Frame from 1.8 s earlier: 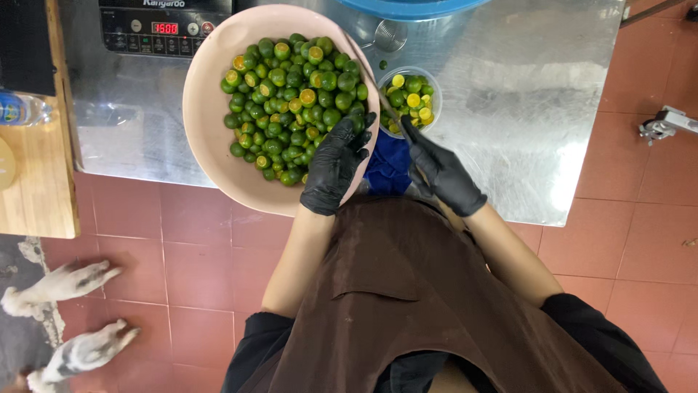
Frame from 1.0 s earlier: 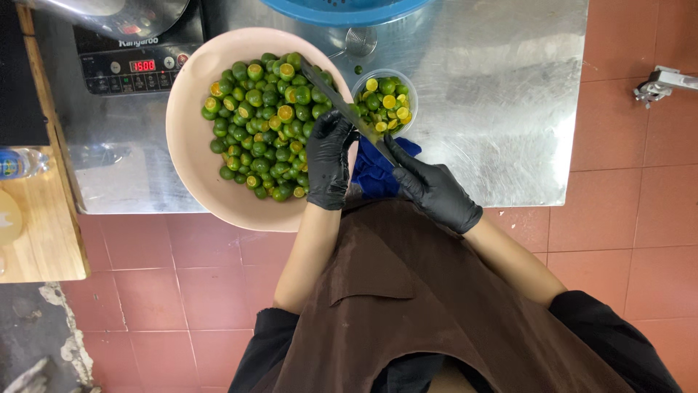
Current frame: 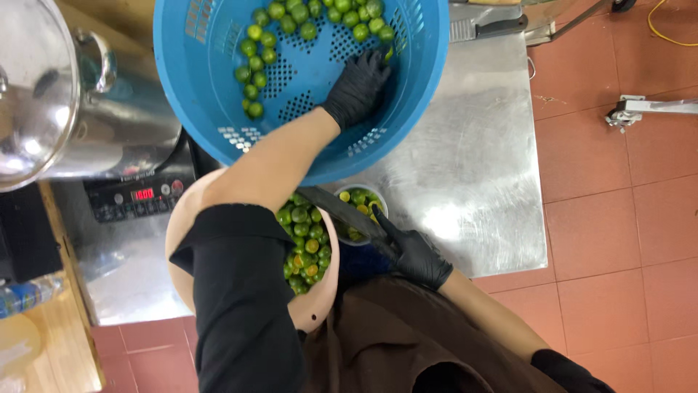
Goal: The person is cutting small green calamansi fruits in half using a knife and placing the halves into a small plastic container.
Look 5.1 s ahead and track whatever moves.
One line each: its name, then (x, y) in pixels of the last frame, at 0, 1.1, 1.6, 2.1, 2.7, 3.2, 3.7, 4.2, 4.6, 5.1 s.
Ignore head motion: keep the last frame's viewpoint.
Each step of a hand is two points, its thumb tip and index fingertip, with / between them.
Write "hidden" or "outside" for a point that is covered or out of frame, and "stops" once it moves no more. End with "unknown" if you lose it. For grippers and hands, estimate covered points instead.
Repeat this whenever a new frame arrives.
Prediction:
long knife with wooden handle: (369, 228) (373, 222) (362, 230) (365, 233) (356, 241) (369, 219) (366, 244) (378, 239) (362, 236) (363, 222)
handful of green calamansi: (376, 60) (318, 222) (330, 231) (325, 235) (332, 236) (314, 238) (330, 228) (337, 205) (325, 207) (322, 230)
left hand: (382, 94)/(392, 63) (313, 207)/(316, 190) (343, 219)/(335, 211) (308, 217)/(322, 206) (328, 215)/(328, 207) (311, 229)/(317, 210) (319, 218)/(325, 201) (326, 206)/(331, 187) (328, 202)/(325, 189) (339, 224)/(334, 218)
right hand: (375, 244)/(376, 205) (388, 247)/(381, 218) (378, 258)/(371, 224) (378, 256)/(366, 228) (376, 269)/(368, 236) (374, 236)/(366, 216) (381, 272)/(372, 237) (387, 264)/(379, 228) (376, 263)/(374, 228) (370, 241)/(364, 216)

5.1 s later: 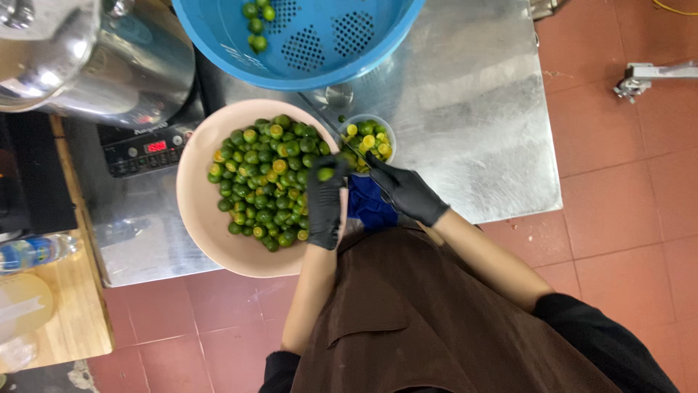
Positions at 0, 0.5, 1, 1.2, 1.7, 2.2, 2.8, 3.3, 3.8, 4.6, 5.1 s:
long knife with wooden handle: (365, 162) (364, 160) (365, 167) (358, 169) (372, 164) (371, 159) (364, 163) (361, 155) (373, 156) (395, 150) (403, 158)
handful of green calamansi: (326, 171) (324, 161) (330, 152) (322, 155) (339, 178) (335, 153) (329, 147) hidden hidden hidden hidden
handful of green calamansi: hidden hidden hidden hidden hidden hidden hidden hidden outside outside (305, 153)
left hand: (342, 164)/(338, 161) (302, 155)/(324, 143) (319, 145)/(327, 137) (322, 148)/(323, 133) (344, 163)/(344, 157) (326, 155)/(334, 141) (333, 145)/(332, 136) (325, 157)/(308, 145) (311, 9)/outside outside (289, 141)/(304, 130)
right hand: (372, 178)/(367, 159) (374, 178)/(370, 159) (377, 188)/(365, 165) (375, 193)/(370, 166) (377, 179)/(369, 170) (377, 171)/(372, 151) (382, 190)/(376, 159) (377, 171)/(372, 150) (390, 168)/(384, 142) (401, 163)/(400, 145) (411, 186)/(399, 169)

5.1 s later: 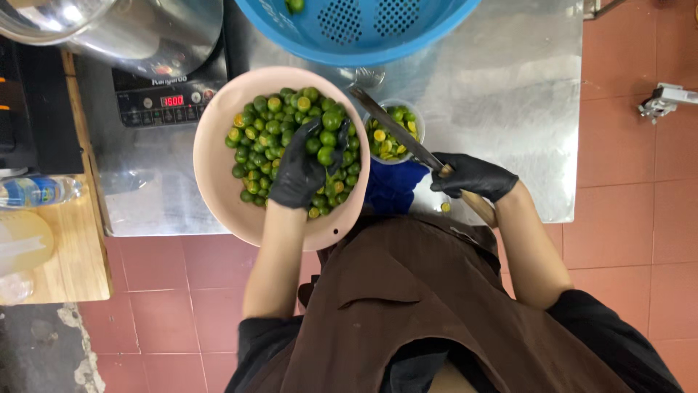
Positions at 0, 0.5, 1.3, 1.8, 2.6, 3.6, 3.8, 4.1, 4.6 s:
long knife with wooden handle: (425, 156) (382, 167) (386, 164) (387, 170) (413, 157) (401, 159) (381, 166) (382, 170) (395, 151)
handful of green calamansi: (326, 138) (342, 162) (338, 143) (339, 143) (301, 169) (344, 159) (347, 158) (348, 159) (332, 159)
left hand: (312, 122)/(329, 113) (332, 146)/(343, 138) (343, 127)/(343, 115) (352, 134)/(348, 124) (296, 160)/(293, 142) (333, 146)/(344, 137) (348, 144)/(350, 134) (349, 139)/(350, 133) (324, 147)/(335, 136)
right hand: (430, 187)/(418, 166) (387, 196)/(392, 163) (390, 194)/(395, 164) (400, 193)/(397, 164) (419, 190)/(405, 152) (409, 208)/(403, 157) (395, 195)/(394, 160) (395, 196)/(392, 165) (397, 165)/(390, 149)

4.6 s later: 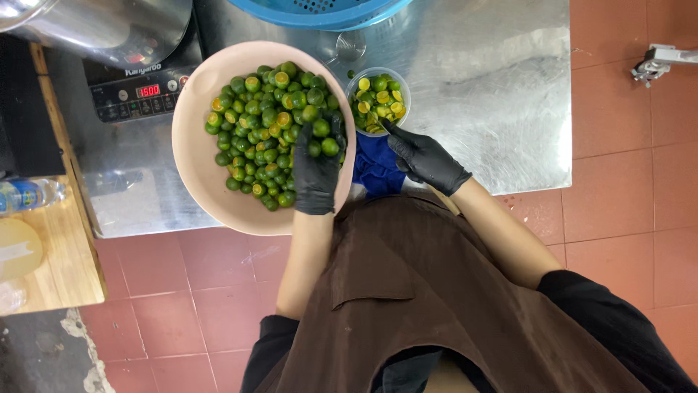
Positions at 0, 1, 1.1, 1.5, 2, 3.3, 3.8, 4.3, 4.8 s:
long knife with wooden handle: (387, 127) (364, 144) (371, 138) (382, 129) (356, 137) (406, 117) (387, 113) (366, 119) (373, 128)
handful of green calamansi: (322, 139) (337, 142) (349, 144) (332, 159) (334, 146) (356, 102) (330, 107) (338, 103) (334, 115)
left hand: (313, 126)/(324, 114) (340, 128)/(338, 121) (352, 133)/(349, 126) (303, 135)/(327, 128) (331, 132)/(333, 120) (372, 107)/(379, 89) (319, 107)/(325, 91) (327, 107)/(330, 94) (345, 115)/(338, 106)
right hand: (389, 140)/(382, 125) (382, 169)/(378, 142) (381, 156)/(377, 131) (388, 139)/(379, 119) (377, 164)/(371, 133) (416, 139)/(406, 111) (401, 142)/(391, 109) (389, 149)/(377, 121) (397, 158)/(390, 130)

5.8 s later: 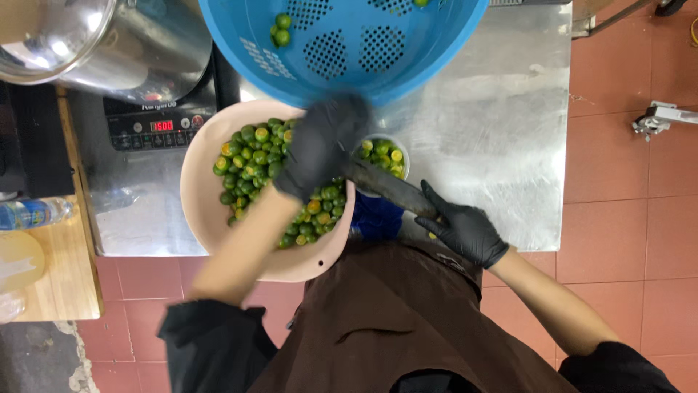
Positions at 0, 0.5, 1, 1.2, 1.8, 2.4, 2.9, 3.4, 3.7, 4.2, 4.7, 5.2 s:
long knife with wooden handle: (419, 204) (406, 198) (404, 197) (405, 199) (407, 194) (406, 184) (386, 201) (387, 185) (376, 197) (367, 198) (373, 197) (377, 188)
handful of green calamansi: hidden hidden outside outside outside (337, 150) (353, 196) (333, 207) (343, 196) (343, 189) (348, 195) (301, 198)
left hand: (357, 123)/(353, 98) outside outside (370, 7)/outside outside (338, 155)/(335, 133) (369, 197)/(364, 188) (323, 197)/(342, 180) (333, 183)/(346, 173) (353, 189)/(355, 175) (361, 196)/(352, 186) (299, 196)/(294, 180)
right hand: (419, 222)/(424, 179) (411, 219)/(416, 182) (410, 219)/(413, 183) (411, 218)/(414, 183) (417, 214)/(418, 184) (418, 218)/(409, 182) (398, 231)/(391, 198) (391, 203)/(389, 178) (390, 228)/(382, 196) (383, 226)/(376, 192) (389, 229)/(384, 199) (379, 201)/(383, 168)

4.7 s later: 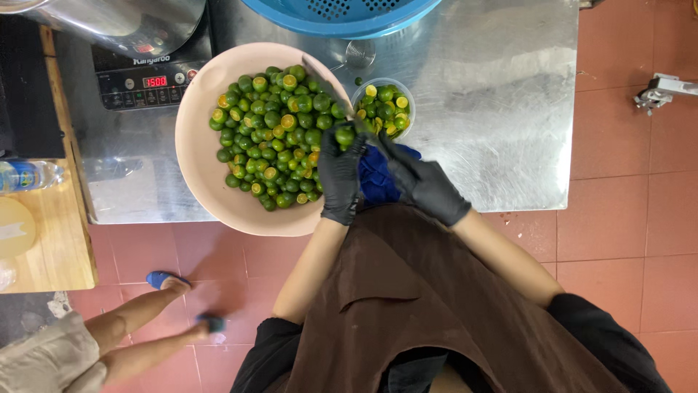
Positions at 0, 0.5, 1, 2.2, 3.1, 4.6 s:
long knife with wooden handle: (371, 136) (375, 130) (348, 148) (352, 137) (364, 127) (405, 134)
handful of green calamansi: (345, 136) (295, 137) (328, 150) (336, 139) (334, 151) hidden
left hand: (358, 137)/(349, 127) (294, 134)/(289, 118) (330, 138)/(326, 126) (340, 137)/(341, 126) (333, 156)/(324, 141) (290, 18)/outside
right hand: (387, 169)/(382, 141) (377, 142)/(382, 110) (368, 179)/(362, 144) (373, 168)/(367, 134) (383, 153)/(380, 120) (411, 153)/(411, 127)

